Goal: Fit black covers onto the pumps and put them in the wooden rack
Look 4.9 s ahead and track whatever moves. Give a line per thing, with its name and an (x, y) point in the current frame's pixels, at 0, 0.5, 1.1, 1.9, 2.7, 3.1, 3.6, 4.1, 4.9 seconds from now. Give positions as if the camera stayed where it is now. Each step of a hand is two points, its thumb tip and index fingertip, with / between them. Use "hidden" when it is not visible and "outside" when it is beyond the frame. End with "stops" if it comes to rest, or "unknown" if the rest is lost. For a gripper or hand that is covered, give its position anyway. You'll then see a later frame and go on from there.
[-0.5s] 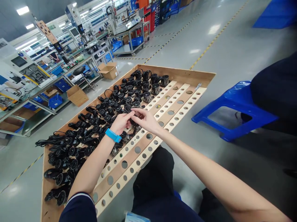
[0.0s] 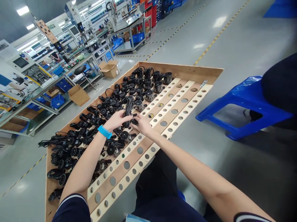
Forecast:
black pump with coiled cable: (134, 122) (136, 121) (137, 121) (137, 119) (137, 121) (137, 120) (140, 122) (142, 121) (142, 123)
left hand: (134, 118)/(132, 117) (123, 121)/(125, 118) (127, 124)/(128, 121) (128, 124)/(130, 121) (128, 126)/(129, 122) (132, 128)/(130, 122) (138, 128)/(140, 112) (139, 124)/(141, 114) (139, 126)/(145, 113)
right hand: (133, 125)/(132, 119) (135, 125)/(131, 116) (135, 125)/(133, 118) (135, 125)/(133, 119) (135, 125)/(133, 116) (135, 126)/(133, 116) (139, 129)/(139, 122) (138, 129)/(138, 121) (142, 129)/(141, 120)

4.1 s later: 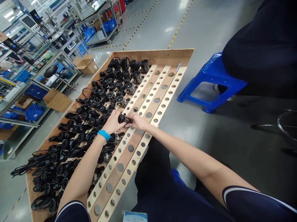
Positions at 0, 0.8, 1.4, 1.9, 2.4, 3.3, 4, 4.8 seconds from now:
left hand: (124, 122)/(125, 111) (125, 124)/(128, 110) (164, 113)/(167, 100) unknown
right hand: (125, 127)/(124, 119) (129, 126)/(126, 117) (232, 180)/(219, 175) unknown

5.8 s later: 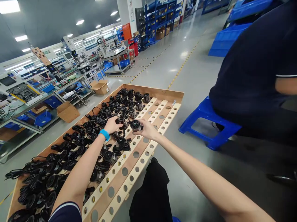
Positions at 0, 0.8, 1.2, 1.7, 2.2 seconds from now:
left hand: (122, 125)/(120, 124) (123, 131)/(118, 133) (123, 136)/(118, 137) (127, 130)/(126, 127) (132, 128)/(130, 126)
right hand: (134, 133)/(133, 124) (136, 135)/(131, 127) (133, 134)/(132, 124) (135, 133)/(129, 128) (132, 135)/(129, 124)

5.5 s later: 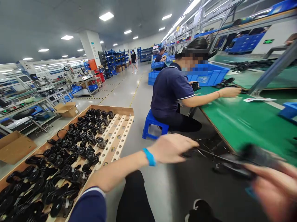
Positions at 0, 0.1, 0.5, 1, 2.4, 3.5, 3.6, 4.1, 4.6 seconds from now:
black pump with coiled cable: (258, 160) (177, 128) (109, 126) (107, 127) (105, 125) (109, 131) stops
left hand: (192, 159)/(202, 153) (152, 139)/(156, 131) (113, 131)/(112, 124) (111, 131)/(106, 127) (97, 128)/(95, 128) (98, 130)/(99, 126) (100, 131)/(100, 127) (99, 136)/(99, 131) (103, 136)/(99, 133)

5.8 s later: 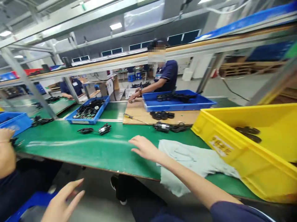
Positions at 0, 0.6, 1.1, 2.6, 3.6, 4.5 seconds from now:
black pump with coiled cable: (162, 127) (164, 132) (161, 135) (163, 141) (115, 159) hidden
left hand: (83, 191)/(83, 182) (163, 139)/(165, 127) (161, 142)/(159, 127) (146, 134)/(150, 131) (108, 169)/(104, 167) unknown
right hand: (133, 150)/(129, 143) (160, 139)/(155, 132) (164, 130)/(165, 128) (151, 149)/(145, 135) (115, 170)/(111, 156) unknown

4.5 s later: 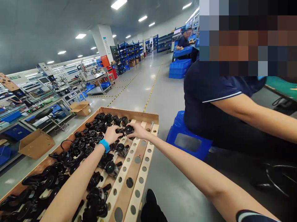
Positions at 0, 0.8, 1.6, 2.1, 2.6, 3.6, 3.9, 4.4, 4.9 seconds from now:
left hand: (122, 134)/(122, 131) (123, 138)/(122, 137) (134, 124)/(130, 122) unknown
right hand: (127, 137)/(126, 128) (128, 139)/(124, 131) (143, 147)/(140, 137) unknown

